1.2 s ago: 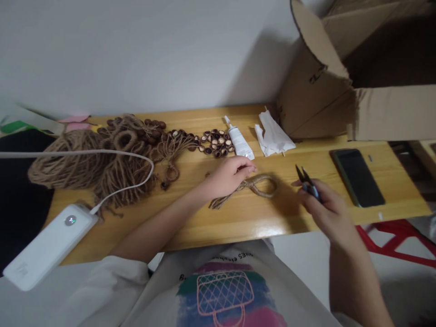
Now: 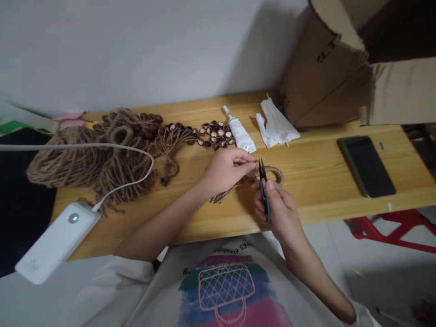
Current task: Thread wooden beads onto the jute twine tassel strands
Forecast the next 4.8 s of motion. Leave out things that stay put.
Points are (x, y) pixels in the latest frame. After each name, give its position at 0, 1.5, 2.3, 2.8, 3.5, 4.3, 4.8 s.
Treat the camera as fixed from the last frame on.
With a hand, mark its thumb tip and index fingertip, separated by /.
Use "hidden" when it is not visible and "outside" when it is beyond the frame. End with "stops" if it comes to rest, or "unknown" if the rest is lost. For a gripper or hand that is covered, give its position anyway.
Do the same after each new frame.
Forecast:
blue-handled thread snips: (264, 189) (261, 188) (261, 186) (261, 174) (272, 170) (310, 160) (311, 160)
left hand: (255, 165)/(257, 164) (249, 169)/(251, 171) (249, 169)/(251, 170) (248, 161)/(249, 161) (243, 157)/(239, 157) (218, 161)/(219, 162) (217, 161)/(218, 162)
right hand: (267, 180)/(255, 188) (262, 175)/(254, 187) (261, 174)/(253, 187) (260, 162)/(253, 178) (271, 159)/(263, 174) (302, 161)/(304, 158) (264, 174)/(258, 163)

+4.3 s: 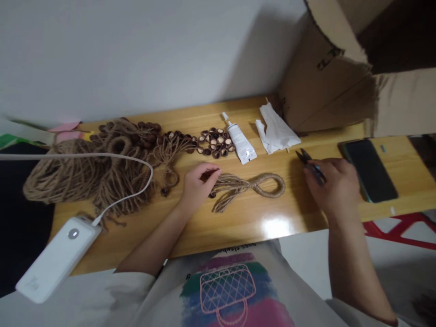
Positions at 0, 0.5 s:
right hand: (303, 168)/(305, 163) (266, 182)/(259, 170)

